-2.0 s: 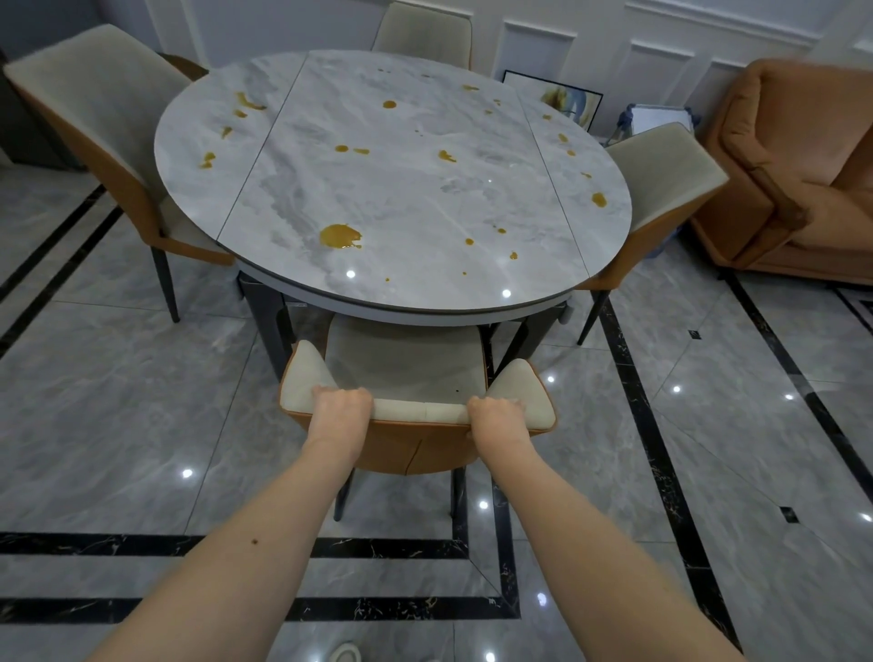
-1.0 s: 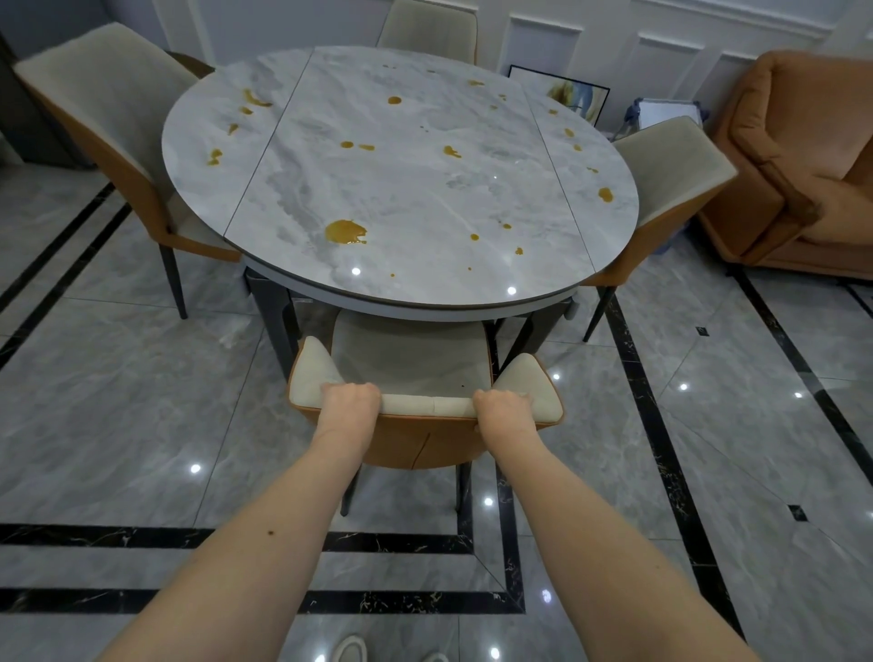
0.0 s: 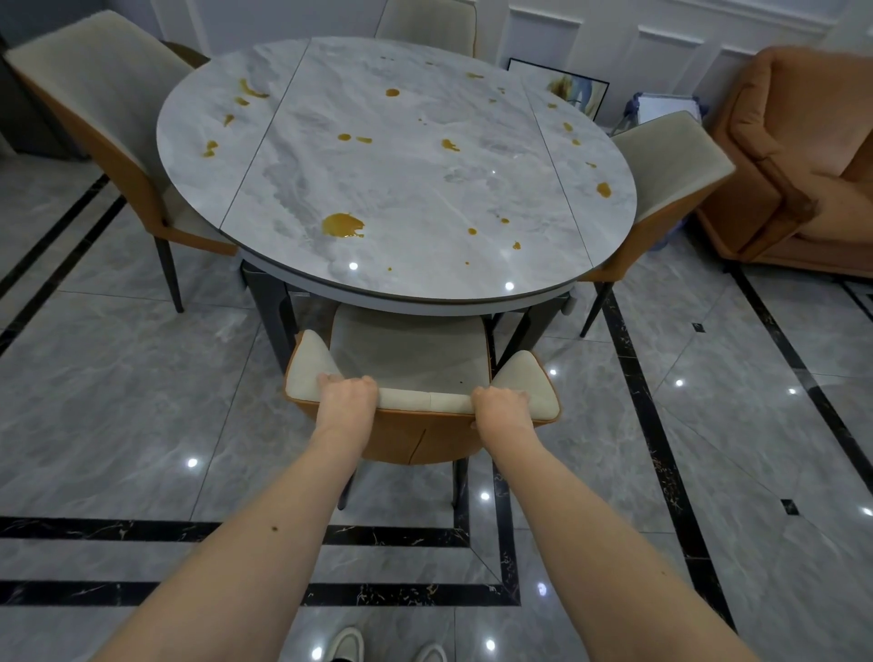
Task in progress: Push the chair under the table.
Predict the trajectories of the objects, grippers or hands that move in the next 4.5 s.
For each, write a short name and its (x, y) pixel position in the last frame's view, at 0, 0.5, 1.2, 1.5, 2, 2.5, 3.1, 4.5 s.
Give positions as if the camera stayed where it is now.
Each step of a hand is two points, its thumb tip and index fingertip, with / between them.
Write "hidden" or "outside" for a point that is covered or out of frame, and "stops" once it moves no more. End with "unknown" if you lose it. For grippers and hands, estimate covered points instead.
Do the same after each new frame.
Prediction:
cream and orange dining chair: (415, 394) (415, 394) (737, 175) stops
cream and orange dining chair: (659, 194) (659, 194) (659, 194) (659, 194) (659, 194) (659, 194) (668, 167) (640, 192)
left hand: (351, 406)/(359, 388) (358, 398)/(361, 380) (625, 370)/(598, 361) (722, 336)/(698, 325) (748, 238)/(729, 236) (749, 185)/(734, 170) (730, 158)/(704, 162) (711, 163)/(698, 163)
right hand: (485, 417)/(483, 399) (480, 421)/(482, 396) (669, 390)/(666, 368) (777, 355)/(772, 338) (789, 254)/(783, 246) (783, 186)/(776, 173) (737, 136)/(717, 126) (695, 141)/(687, 140)

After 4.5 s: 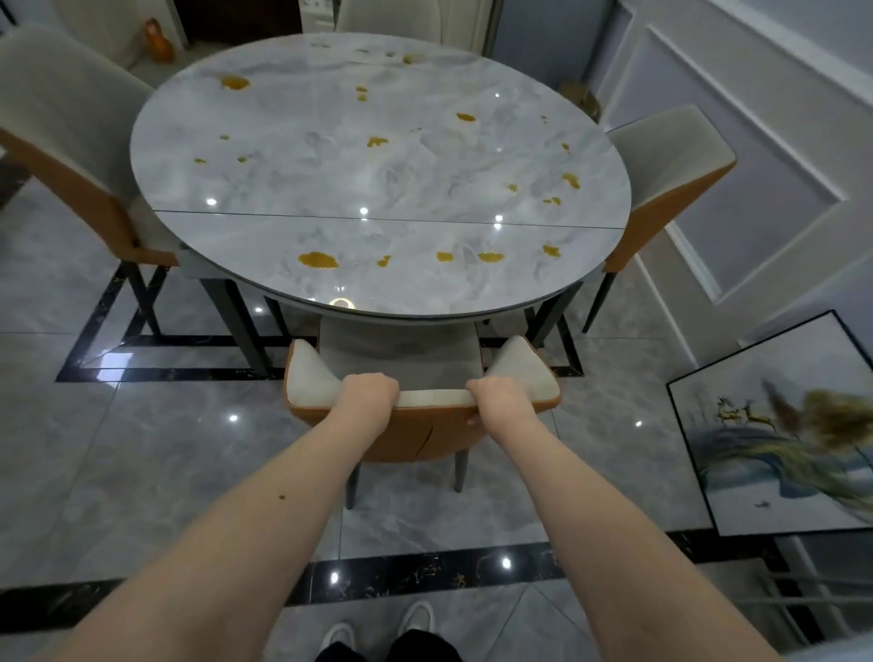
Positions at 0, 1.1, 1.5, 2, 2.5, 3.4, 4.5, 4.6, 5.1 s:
cream and orange dining chair: (416, 393) (420, 398) (419, 397) (419, 398) (416, 394) (416, 394) (417, 394) (417, 394) (370, 378)
left hand: (379, 414)/(384, 392) (361, 418)/(364, 404) (362, 420)/(363, 404) (361, 419)/(364, 405) (369, 431)/(369, 396) (357, 421)/(370, 398) (356, 420)/(368, 394) (354, 425)/(367, 397) (556, 379)/(547, 357)
right hand: (472, 412)/(474, 398) (473, 419)/(476, 404) (473, 420)/(476, 406) (474, 422)/(476, 406) (473, 426)/(473, 397) (475, 420)/(479, 407) (473, 419)/(480, 406) (473, 421)/(478, 406) (608, 401)/(608, 376)

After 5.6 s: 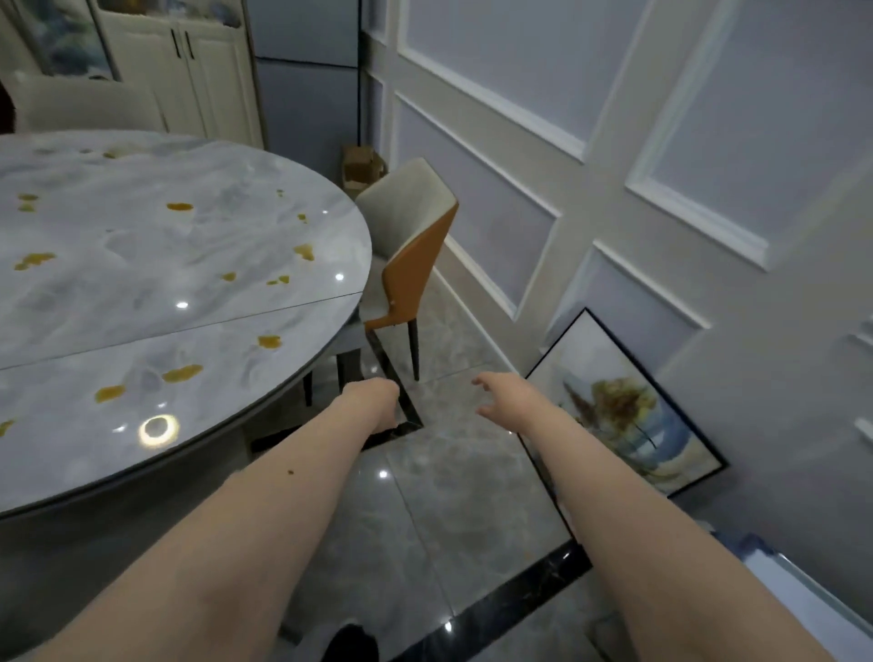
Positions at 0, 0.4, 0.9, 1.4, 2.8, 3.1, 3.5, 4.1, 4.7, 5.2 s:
cream and orange dining chair: (401, 248) (401, 248) (401, 248) (412, 214) (396, 241) (397, 243) stops
left hand: (394, 417)/(391, 403) (442, 309)/(437, 308) (462, 230)/(454, 231) (452, 186)/(437, 191) (451, 201)/(429, 205) (451, 202)/(437, 207) (450, 205)/(440, 210) (445, 203)/(439, 209) (449, 198)/(442, 204) (451, 197)/(443, 202)
right hand: (474, 409)/(473, 379) (496, 304)/(491, 286) (498, 228)/(490, 214) (462, 179)/(445, 167) (441, 191)/(426, 197) (439, 190)/(428, 194) (438, 180)/(424, 188) (429, 182)/(422, 192) (431, 179)/(426, 190) (435, 180)/(429, 190)

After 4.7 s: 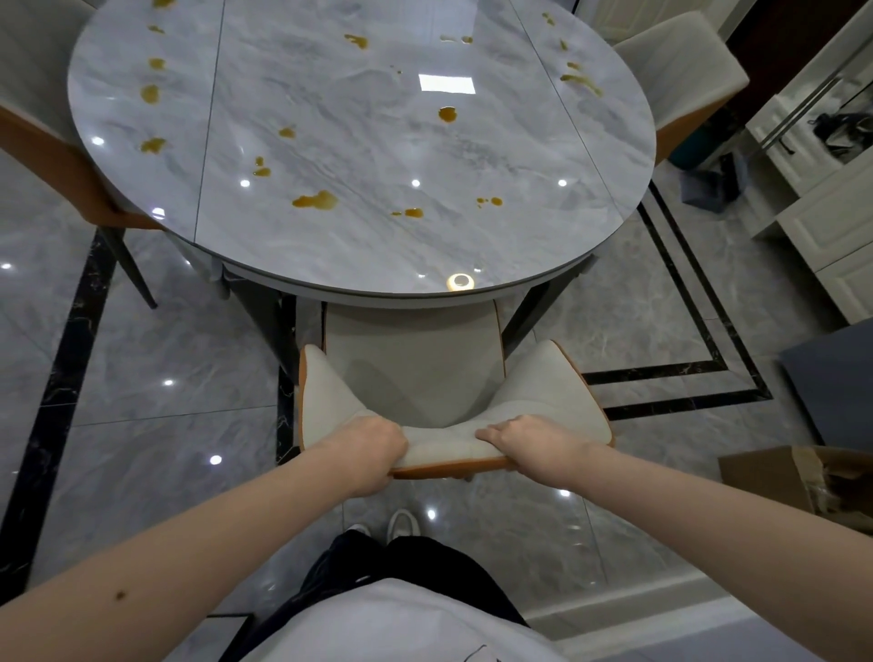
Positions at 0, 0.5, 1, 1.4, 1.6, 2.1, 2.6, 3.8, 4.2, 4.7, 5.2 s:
left hand: (395, 459)/(394, 444) (392, 464)/(392, 443) (394, 469)/(390, 446) (382, 476)/(392, 447) (380, 473)/(397, 439) (383, 469)/(398, 433) (384, 446)/(398, 414) (388, 455)/(396, 421) (387, 449)/(395, 420) (383, 454)/(392, 429) (413, 465)/(424, 423)
right hand: (509, 449)/(472, 427) (505, 459)/(470, 436) (501, 464)/(476, 443) (505, 473)/(487, 430) (506, 470)/(492, 431) (510, 456)/(490, 421) (502, 440)/(490, 406) (503, 448)/(489, 412) (506, 444)/(487, 407) (507, 447)/(488, 414) (511, 453)/(492, 408)

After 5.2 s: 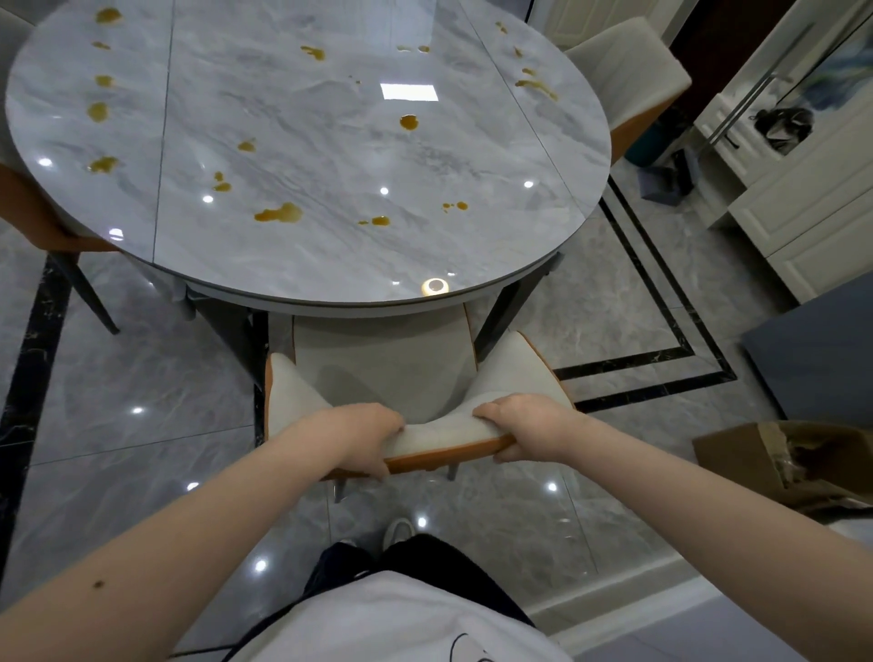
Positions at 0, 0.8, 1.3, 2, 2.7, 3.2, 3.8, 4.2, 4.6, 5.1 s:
cream and orange dining chair: (404, 401) outside stops
cream and orange dining chair: (633, 85) (633, 85) (633, 85) (633, 85) (643, 66) (627, 78) (633, 76) (639, 76) (643, 73) (648, 69)
left hand: (393, 473)/(402, 431) (699, 322)/(692, 305) (747, 218)/(736, 208) (748, 76)/(734, 68) (678, 60)/(654, 60) (667, 68)/(645, 72) (676, 75)/(664, 83) (678, 75)/(666, 81) stops
right hand: (490, 453)/(469, 410) (734, 314)/(717, 291) (772, 217)/(760, 204) (765, 94)/(750, 85) (668, 46)/(650, 35) (645, 49)/(631, 50) (639, 41)/(630, 48) stops

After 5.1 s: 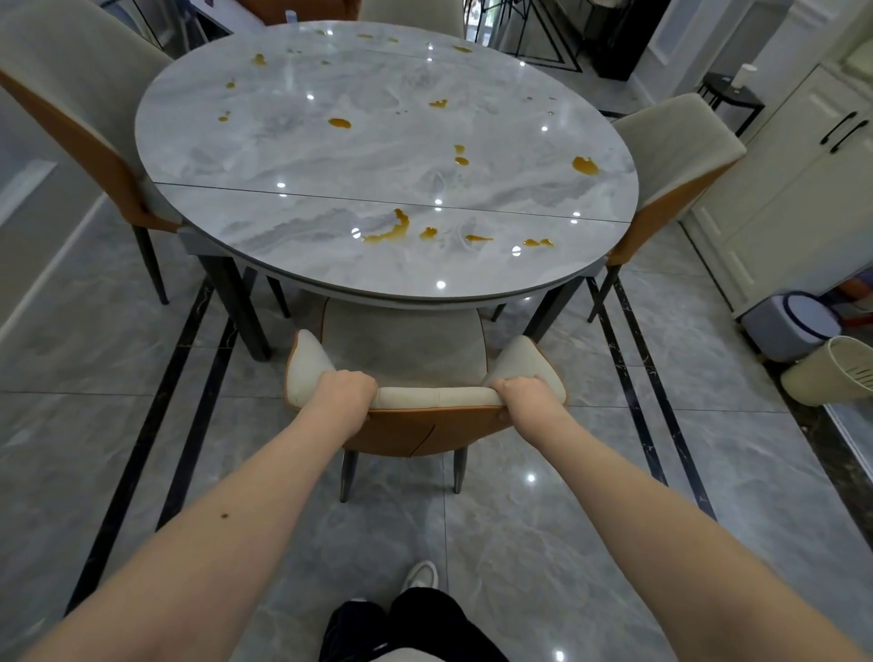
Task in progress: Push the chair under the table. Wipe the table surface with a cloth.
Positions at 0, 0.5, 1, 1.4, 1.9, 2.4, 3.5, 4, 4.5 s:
cream and orange dining chair: (419, 388) (419, 388) (419, 388) (419, 389) (412, 392) (438, 376) hidden hidden hidden
left hand: (358, 408)/(364, 393) (359, 409)/(363, 392) (359, 414)/(361, 393) (363, 414)/(360, 393) (426, 415)/(414, 394) (659, 457)/(659, 421) outside unknown
right hand: (511, 404)/(492, 388) (511, 407)/(494, 389) (512, 408)/(493, 388) (513, 407)/(493, 387) (527, 407)/(517, 379) (732, 501)/(742, 462) unknown

